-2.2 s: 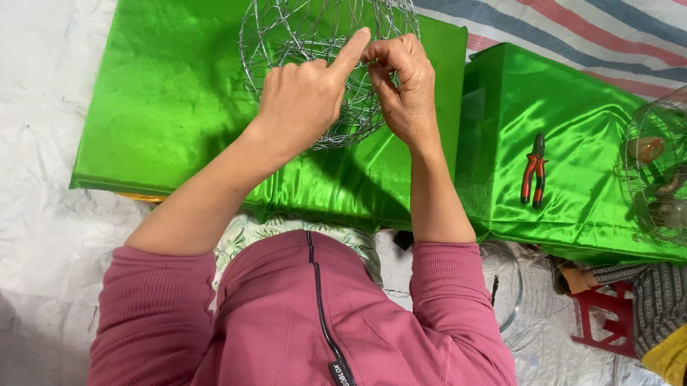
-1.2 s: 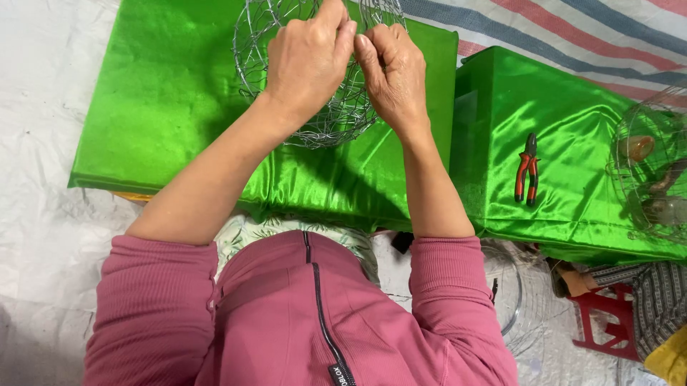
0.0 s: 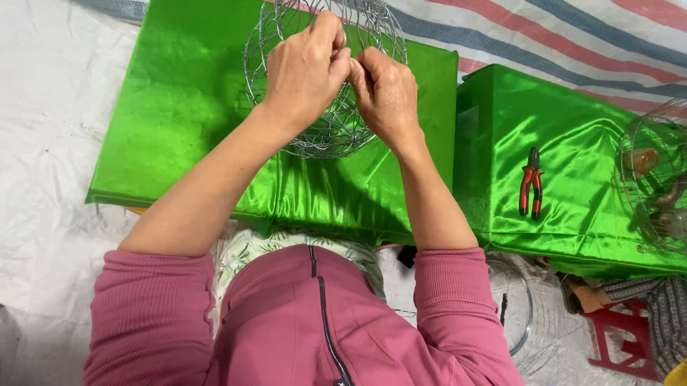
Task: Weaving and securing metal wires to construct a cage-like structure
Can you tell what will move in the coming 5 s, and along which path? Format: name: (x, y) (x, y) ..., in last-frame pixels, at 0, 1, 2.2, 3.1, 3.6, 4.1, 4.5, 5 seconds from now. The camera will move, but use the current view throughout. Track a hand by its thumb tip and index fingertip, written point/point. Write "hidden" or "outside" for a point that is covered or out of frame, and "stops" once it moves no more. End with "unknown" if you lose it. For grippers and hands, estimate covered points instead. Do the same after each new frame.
left hand: (342, 52)/(336, 45) (327, 82)/(338, 58) (311, 74)/(335, 66) (282, 82)/(259, 32) (282, 78)/(241, 30) (321, 78)/(315, 63) (332, 73)/(311, 52) (323, 76)/(301, 42)
right hand: (347, 62)/(360, 79) (349, 65)/(358, 81) (355, 69)/(352, 71) (333, 82)/(332, 77) (374, 95)/(379, 78) (319, 110)/(352, 83) (322, 114)/(323, 100) (334, 119)/(312, 103)

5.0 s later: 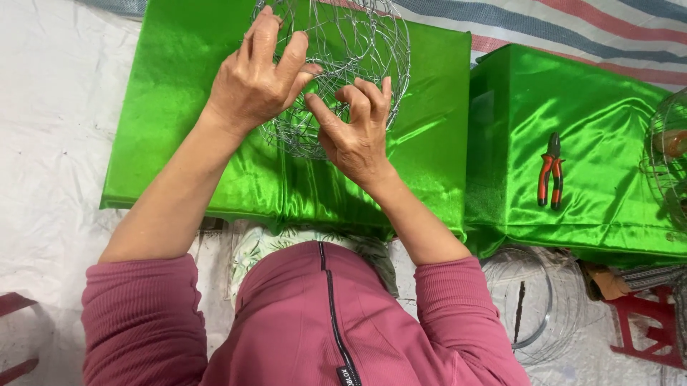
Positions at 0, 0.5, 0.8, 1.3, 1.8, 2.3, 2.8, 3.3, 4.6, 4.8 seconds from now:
left hand: (321, 69)/(296, 34) (314, 73)/(288, 30) (318, 72)/(298, 41) (315, 66)/(287, 25) (302, 62)/(289, 29) (297, 80)/(280, 41) (251, 160)/(212, 124) (270, 174)/(255, 148) (261, 173)/(260, 155) (260, 173)/(258, 156)
right hand: (336, 114)/(311, 99) (330, 119)/(309, 109) (331, 115)/(309, 106) (332, 116)/(309, 110) (328, 115)/(306, 108) (311, 126)/(307, 104) (387, 185)/(399, 163) (382, 191)/(386, 173) (381, 98)/(378, 79) (378, 99)/(373, 84)

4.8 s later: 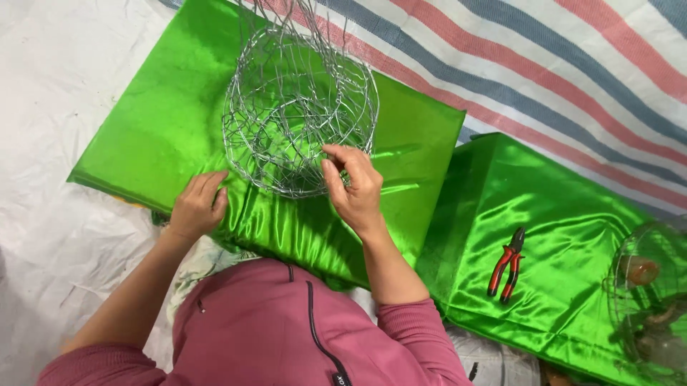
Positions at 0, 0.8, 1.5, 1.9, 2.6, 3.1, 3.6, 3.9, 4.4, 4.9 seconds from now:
silver woven wire cage: (301, 107) (301, 107) (301, 107) (301, 107) (296, 96) (297, 97) (297, 94) (298, 92) (304, 90) (305, 92)
red and black pliers: (509, 261) (509, 261) (513, 264) (550, 271) (352, 154) (333, 159) (332, 159) (335, 154) (346, 148) (351, 154)
left hand: (223, 189)/(226, 173) (216, 181)/(210, 165) (283, 201)/(277, 175) (316, 179)/(305, 144) (290, 114)/(283, 115) (292, 117)/(289, 118) (299, 124)/(289, 125) (306, 116)/(294, 115) (322, 108)/(307, 107) (330, 113)/(314, 110)
right hand: (326, 160)/(323, 146) (441, 203)/(448, 195) (501, 265)/(512, 275) (550, 274)/(542, 275) (351, 204)/(345, 168) (338, 204)/(331, 164) (341, 201)/(335, 170) (343, 201)/(333, 163) (348, 199)/(343, 161) (359, 199)/(361, 190)

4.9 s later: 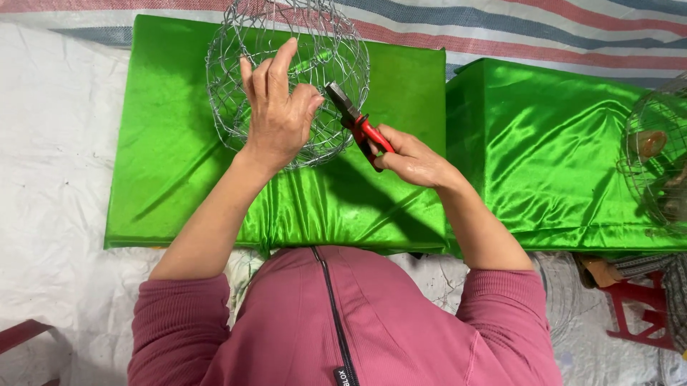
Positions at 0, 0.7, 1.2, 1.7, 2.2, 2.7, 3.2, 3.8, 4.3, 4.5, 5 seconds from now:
red and black pliers: (359, 124) (371, 127) (385, 124) (388, 113) (377, 122) (371, 130) (369, 135) (379, 137) (400, 145) (391, 150) (392, 155)
left hand: (324, 92)/(309, 95) (327, 97)/(311, 98) (334, 105)/(317, 106) (336, 108)/(320, 108) (329, 106)/(314, 106) (325, 106)/(313, 109) (324, 110)/(311, 112) (290, 119)/(291, 107) (233, 114)/(214, 92) (217, 113)/(194, 86) (205, 109)/(200, 89)
right hand: (380, 164)/(379, 154) (392, 161)/(385, 149) (415, 152)/(406, 145) (417, 131)/(427, 132) (393, 140)/(382, 124) (375, 150)/(382, 154) (375, 154)/(369, 155) (386, 160)/(367, 144) (402, 163)/(413, 138) (391, 160)/(405, 137) (351, 131)/(366, 98)

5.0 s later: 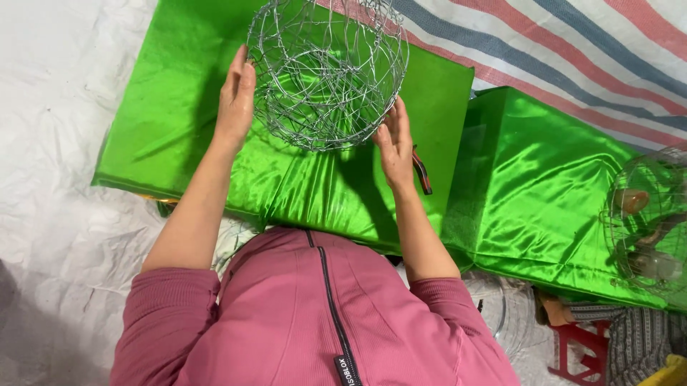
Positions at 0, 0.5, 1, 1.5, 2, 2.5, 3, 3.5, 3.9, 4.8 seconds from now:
silver woven wire cage: (327, 68) (308, 39) (294, 52) (295, 51) (299, 46) (303, 44) (308, 42) (305, 42) (302, 44) (313, 42)
left hand: (248, 65)/(241, 45) (286, 115)/(243, 65) (279, 130)/(256, 91) (254, 100)/(207, 55) (269, 86)/(233, 35) (273, 75)/(237, 31) (291, 61)/(245, 3) (291, 67)/(238, 5) (290, 69)/(235, 5) (304, 63)/(247, 6)
right hand: (382, 126)/(401, 98) (401, 44)/(399, 12) (397, 54)/(394, 37) (345, 91)/(344, 88) (324, 83)/(336, 53) (317, 95)/(340, 51) (342, 66)/(354, 37) (339, 60)/(347, 27) (334, 66)/(330, 36) (370, 47)/(365, 36)

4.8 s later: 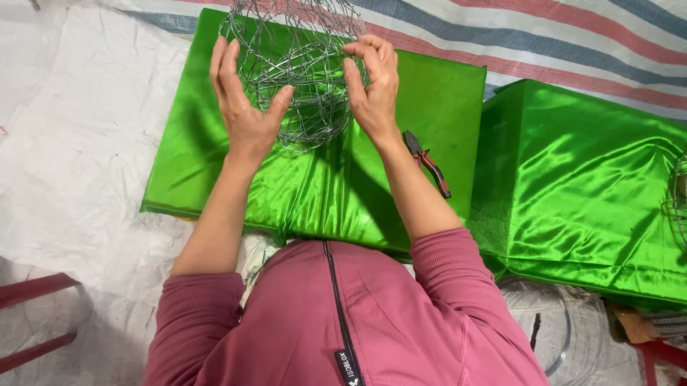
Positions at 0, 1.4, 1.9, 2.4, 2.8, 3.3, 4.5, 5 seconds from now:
silver woven wire cage: (295, 64) (289, 66) (288, 62) (280, 69) (281, 66) (277, 68) (277, 74) (278, 75)
left hand: (288, 84)/(232, 44) (306, 68)/(315, 42) (296, 60)/(306, 45) (277, 76)/(285, 58) (285, 68)/(303, 57) (280, 68)/(291, 64) (305, 65)/(299, 69) (306, 63)/(297, 57)
right hand: (349, 60)/(345, 52) (344, 41)/(331, 31) (328, 51)/(321, 25) (320, 61)/(314, 34) (319, 61)/(315, 32) (315, 62)/(311, 27) (284, 20)/(292, 28) (288, 35)/(288, 42)

